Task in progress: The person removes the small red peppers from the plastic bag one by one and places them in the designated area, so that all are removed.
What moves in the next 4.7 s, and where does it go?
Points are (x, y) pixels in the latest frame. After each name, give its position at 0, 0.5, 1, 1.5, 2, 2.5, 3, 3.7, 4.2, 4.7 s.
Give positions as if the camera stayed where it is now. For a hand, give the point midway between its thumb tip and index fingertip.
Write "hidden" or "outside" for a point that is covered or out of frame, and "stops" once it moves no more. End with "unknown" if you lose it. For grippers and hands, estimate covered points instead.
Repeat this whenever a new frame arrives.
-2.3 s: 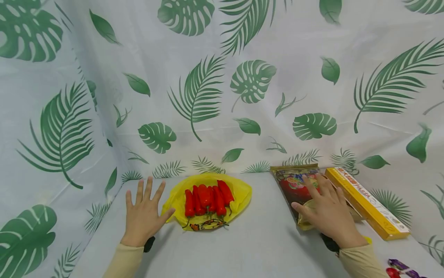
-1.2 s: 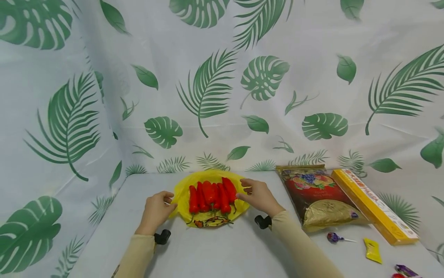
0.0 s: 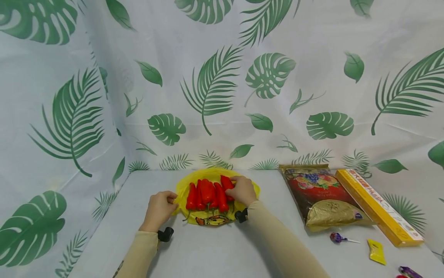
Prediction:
red pepper: (227, 185) (229, 190) (253, 199) (274, 217) (280, 219) (280, 219) (287, 219) stops
red pepper: (221, 198) (221, 198) (221, 198) (221, 198) (221, 198) (221, 198) (221, 198) (222, 195) (248, 211) (269, 224)
right hand: (236, 185) (238, 189) (263, 198) (283, 214) (289, 216) (279, 203) (237, 199) (229, 198) (253, 213) (274, 225)

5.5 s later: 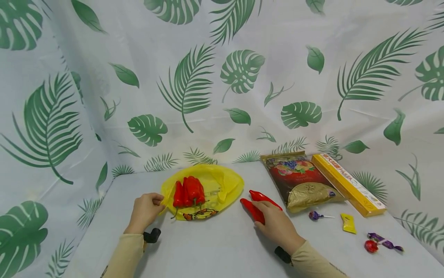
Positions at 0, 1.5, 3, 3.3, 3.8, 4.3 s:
red pepper: (253, 212) (249, 201) stops
plump red pepper: (194, 188) (192, 186) (234, 212) (242, 214) (246, 212) (245, 212)
right hand: (259, 212) (199, 186) (244, 217) (252, 220) (256, 218) (256, 215)

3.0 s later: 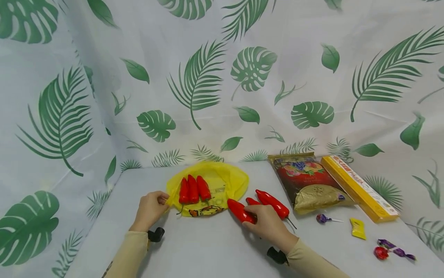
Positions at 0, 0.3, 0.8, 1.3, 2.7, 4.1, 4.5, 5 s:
plump red pepper: (241, 212) (248, 214) (253, 212) (251, 211) (257, 211) stops
red pepper: (203, 188) (203, 188) (203, 188) (203, 188) (202, 185) (235, 215) (242, 221) (246, 220)
right hand: (250, 217) (258, 221) (263, 219) (262, 216) (209, 188) (243, 219) (250, 225) (254, 224)

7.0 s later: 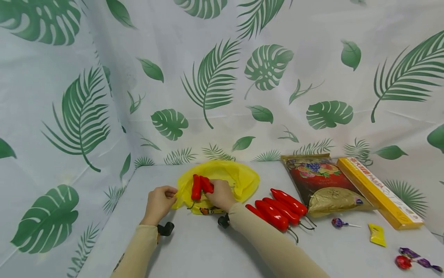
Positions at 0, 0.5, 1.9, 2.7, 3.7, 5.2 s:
red pepper: (207, 185) (219, 195) (248, 229) stops
red pepper: (196, 188) (196, 188) (196, 188) (196, 188) (201, 185) (238, 238)
right hand: (213, 189) (226, 198) (256, 237) (229, 196) (209, 192) (243, 242)

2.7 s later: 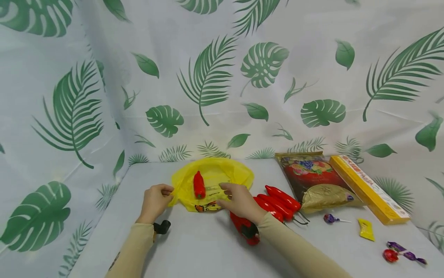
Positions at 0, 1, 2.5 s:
red pepper: (199, 185) (197, 181) (234, 233)
right hand: (224, 193) (204, 189) (238, 238)

